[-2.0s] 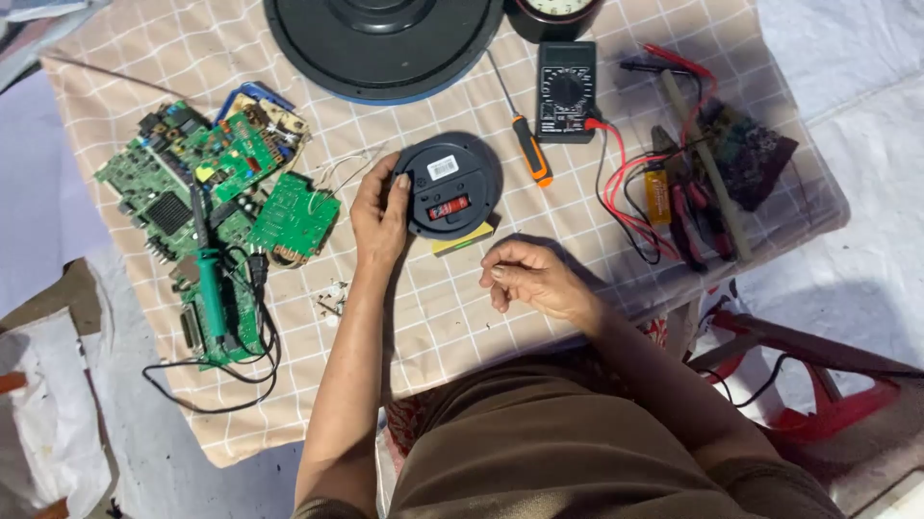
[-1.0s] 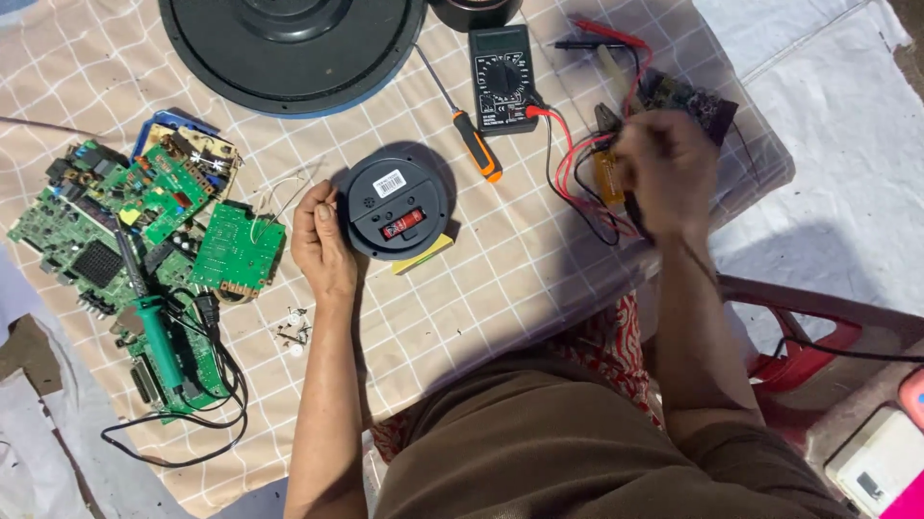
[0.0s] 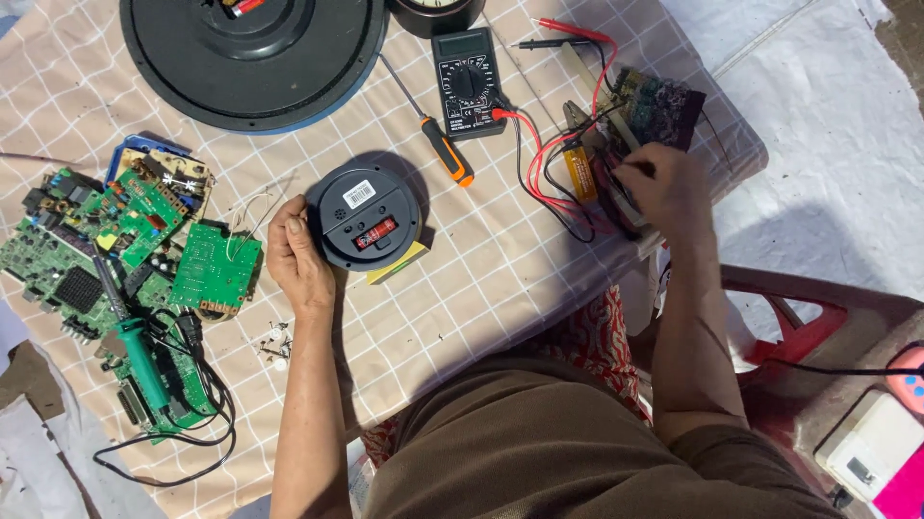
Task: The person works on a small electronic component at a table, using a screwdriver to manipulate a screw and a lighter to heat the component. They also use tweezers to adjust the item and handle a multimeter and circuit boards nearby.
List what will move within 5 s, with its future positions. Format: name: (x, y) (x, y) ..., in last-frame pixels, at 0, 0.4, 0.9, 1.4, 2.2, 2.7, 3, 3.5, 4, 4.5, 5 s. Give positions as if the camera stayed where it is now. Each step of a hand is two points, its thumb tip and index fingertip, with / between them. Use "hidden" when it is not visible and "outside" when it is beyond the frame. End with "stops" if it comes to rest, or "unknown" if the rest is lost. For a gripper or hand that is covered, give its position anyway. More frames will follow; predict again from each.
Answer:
translucent hot glue stick: (614, 121) (614, 121) (614, 121) (614, 121) (614, 121) (614, 121) (614, 121) (614, 121) (614, 121) (690, 67) (667, 82)
red and black pliers: (603, 161) (603, 161) (603, 161) (603, 161) (603, 161) (603, 161) (603, 161) (603, 161) (604, 161) (634, 146) (637, 154)
thin black clock hand: hidden hidden (607, 164) (530, 191) (453, 253) (442, 297) (446, 293) (438, 281) (452, 273) (449, 278) (448, 280)
red multimeter probe: (575, 30) (575, 30) (575, 30) (575, 30) (575, 30) (575, 30) (575, 30) (575, 30) (575, 30) (595, 26) (617, 21)
black multimeter probe: (547, 43) (547, 43) (547, 43) (547, 43) (547, 43) (547, 43) (547, 43) (547, 43) (547, 43) (573, 42) (573, 42)
left hand: (290, 217)/(301, 198) (289, 216)/(302, 197) (290, 216)/(302, 197) (288, 219)/(298, 199) (273, 246)/(267, 235) (438, 299)/(434, 276) (436, 290)/(435, 283) (438, 292)/(442, 283) (452, 283)/(456, 275) stops
right hand: (619, 162)/(625, 155) (605, 167)/(610, 161) (605, 164)/(608, 157) (524, 195)/(524, 163) (467, 259)/(455, 249) (454, 298)/(444, 292) (467, 276)/(459, 266) (638, 170)/(642, 154) (627, 183)/(631, 164) (660, 168)/(666, 149) (663, 177)/(669, 156)

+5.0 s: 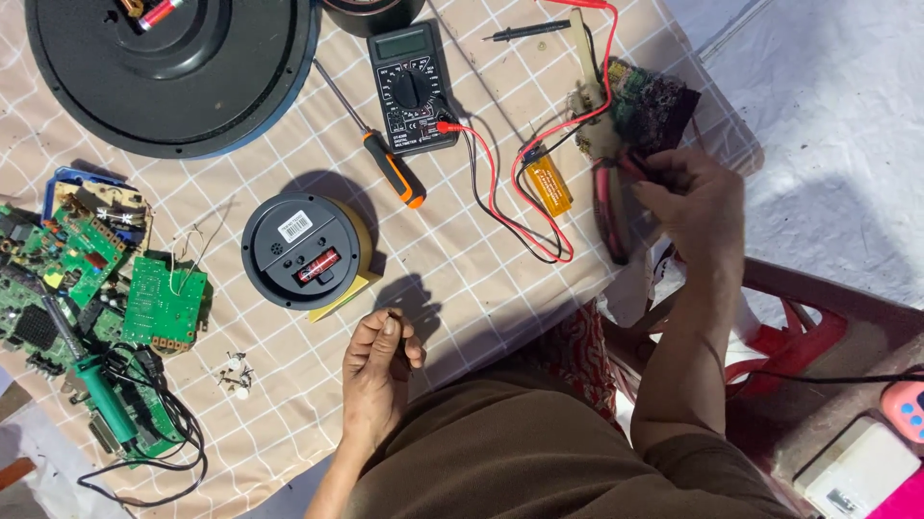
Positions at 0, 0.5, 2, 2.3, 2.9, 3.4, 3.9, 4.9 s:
translucent hot glue stick: (602, 118) hidden (559, 176) stops
red and black pliers: (609, 159) (581, 181) stops
thin black clock hand: (393, 316) (391, 324) (347, 360) (355, 353) (356, 352) (330, 341) (275, 366) (259, 408)
tiny metal ring: hidden hidden hidden hidden hidden hidden (289, 362) (287, 400)
red multimeter probe: (580, 3) (539, 14) stops
black multimeter probe: (530, 30) (512, 45) stops
left hand: (393, 325)/(399, 317) (389, 334)/(396, 328) (345, 368)/(353, 360) (353, 363)/(358, 355) (354, 361)/(359, 353) (328, 353)/(344, 337) (286, 368)/(292, 341) (287, 399)/(301, 393)
right hand: (637, 187)/(645, 161) (550, 42)/(555, 40) (569, 34)/(579, 29) (560, 36)/(555, 25) (546, 36)/(561, 17) (455, 120)/(461, 126) (295, 361)/(282, 357) (287, 407)/(270, 400)

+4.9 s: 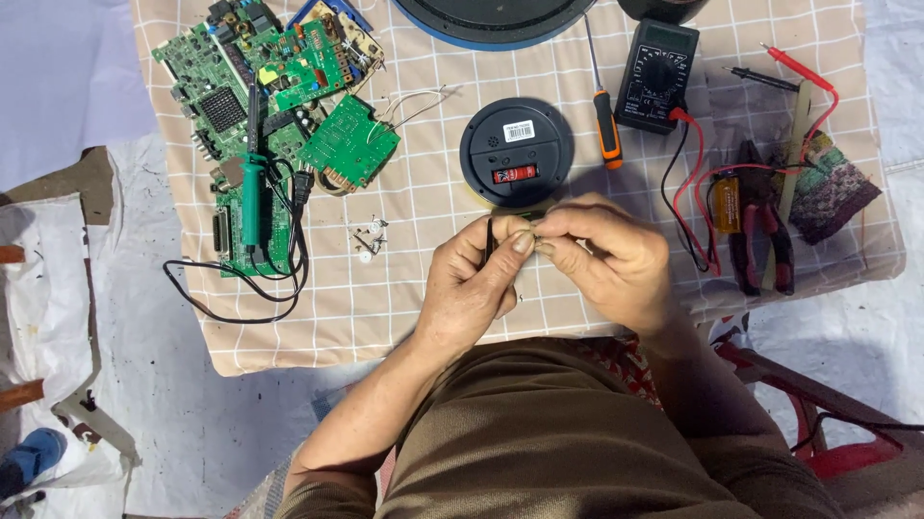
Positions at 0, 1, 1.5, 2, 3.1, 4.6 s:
thin black clock hand: (489, 236) (489, 243) (490, 240) (493, 241) (491, 226) (522, 242)
left hand: (525, 237)/(532, 240) (525, 247)/(530, 248) (524, 239)/(533, 241) (529, 236)/(533, 237) (494, 236)/(515, 205) (524, 251)/(525, 232)

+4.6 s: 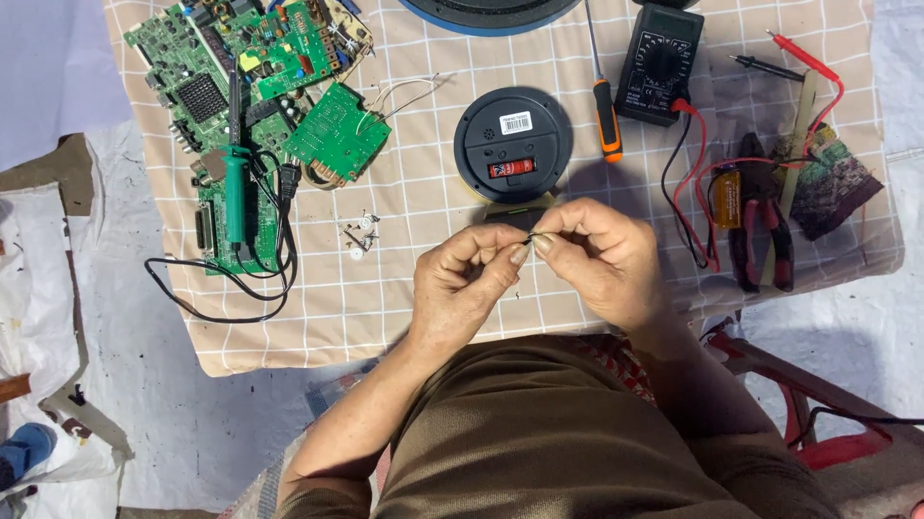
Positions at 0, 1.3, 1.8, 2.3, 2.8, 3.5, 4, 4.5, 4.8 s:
translucent hot glue stick: (791, 176) (791, 176) (791, 176) (791, 176) (791, 176) (790, 181) (795, 164) (815, 165) (816, 201)
thin black clock hand: (520, 244) (506, 219) (512, 226) (519, 231) (525, 230) (470, 240) (443, 232) (454, 231) (453, 234)
tiny metal ring: (530, 236) (515, 223) (519, 227) (523, 230) (526, 229) hidden hidden hidden hidden
left hand: (522, 253)/(522, 233) (501, 228)/(501, 218) (509, 239)/(509, 224) (522, 243)/(521, 228) (524, 242)/(523, 228) (471, 245)/(471, 238) (441, 237)/(444, 235) (454, 234)/(455, 232) (452, 238)/(453, 236)
right hand: (539, 242)/(538, 238) (533, 237)/(523, 224) (534, 232)/(525, 215) (530, 233)/(524, 226) (535, 233)/(527, 229) (808, 198)/(810, 188) (795, 198)/(801, 178) (809, 201)/(826, 185) (816, 224)/(827, 211)

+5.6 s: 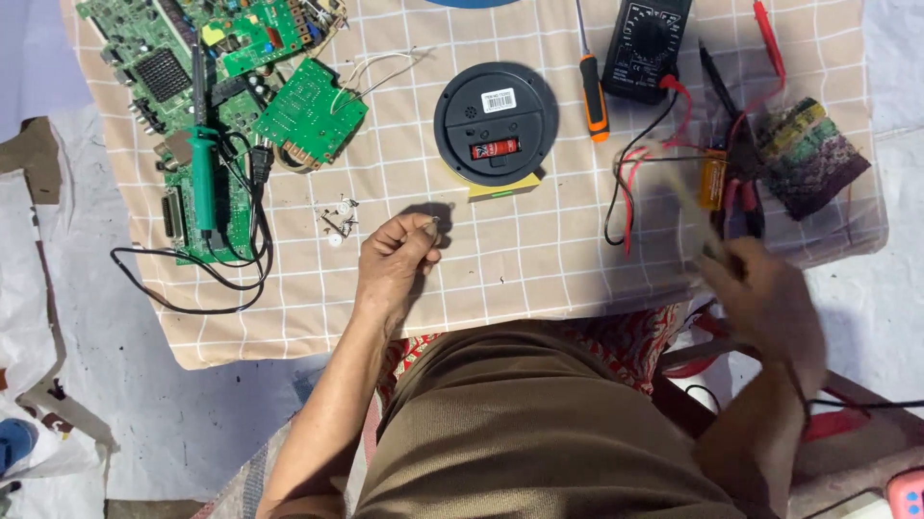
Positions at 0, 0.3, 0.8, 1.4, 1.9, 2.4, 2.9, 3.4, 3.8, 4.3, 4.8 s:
translucent hot glue stick: (715, 248) (873, 270) (505, 134) (471, 118) (457, 146) (449, 149) (436, 155) (452, 210) (456, 220) (453, 224) (449, 253)
orange lighter: (712, 179) (712, 179) (712, 179) (712, 179) (712, 179) (712, 179) (712, 179) (712, 179) (712, 179) (696, 185) (701, 233)
thin black clock hand: (433, 225) (444, 220) (435, 235) (449, 229) (462, 229) (454, 214) (450, 215) (438, 219) (429, 222) stops
left hand: (431, 227)/(432, 225) (442, 223)/(442, 220) (434, 243)/(433, 235) (446, 240)/(444, 232) (462, 240)/(463, 227) (445, 224)/(447, 215) (448, 222)/(446, 216) (428, 217)/(448, 193) (408, 210)/(430, 205) (438, 221)/(449, 207) (446, 243)/(476, 236)
right hand: (701, 265)/(712, 265) (845, 285)/(857, 296) (506, 201)/(536, 171) (480, 210)/(481, 193) (468, 230)/(473, 208) (482, 209)/(483, 197) (479, 206)/(479, 195) (471, 254)/(462, 235) (729, 194)/(737, 190) (682, 188)/(702, 175) (684, 254)/(691, 220)

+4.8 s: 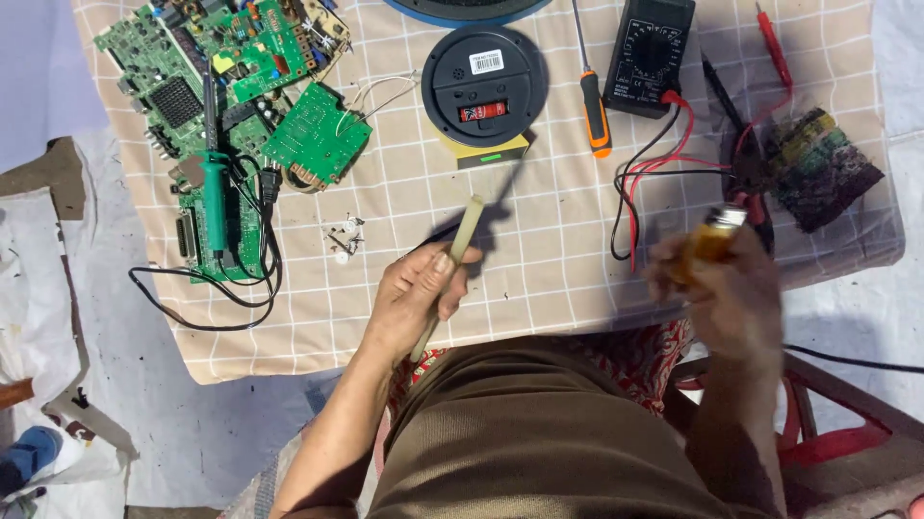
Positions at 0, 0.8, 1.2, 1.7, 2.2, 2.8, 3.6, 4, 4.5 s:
translucent hot glue stick: (446, 277) (437, 296) (440, 290) (450, 285) (462, 279) (462, 279) (455, 278) (457, 275) (455, 269)
orange lighter: (706, 247) (538, 242) (534, 237) (543, 249) (533, 261) (530, 261) (536, 248) (567, 211) (571, 234)
left hand: (447, 260)/(478, 252) (445, 294)/(448, 271) (443, 280)/(454, 267) (453, 279)/(463, 264) (464, 279)/(472, 265) (462, 280)/(470, 266) (455, 270)/(469, 264) (452, 271)/(469, 262) (452, 269)/(463, 258)
right hand: (689, 268)/(696, 234) (522, 254)/(509, 235) (542, 236)/(517, 230) (565, 210)/(517, 253) (529, 216)/(514, 266) (526, 208)/(512, 262) (545, 202)/(511, 247) (553, 219)/(564, 203) (841, 68)/(836, 58)

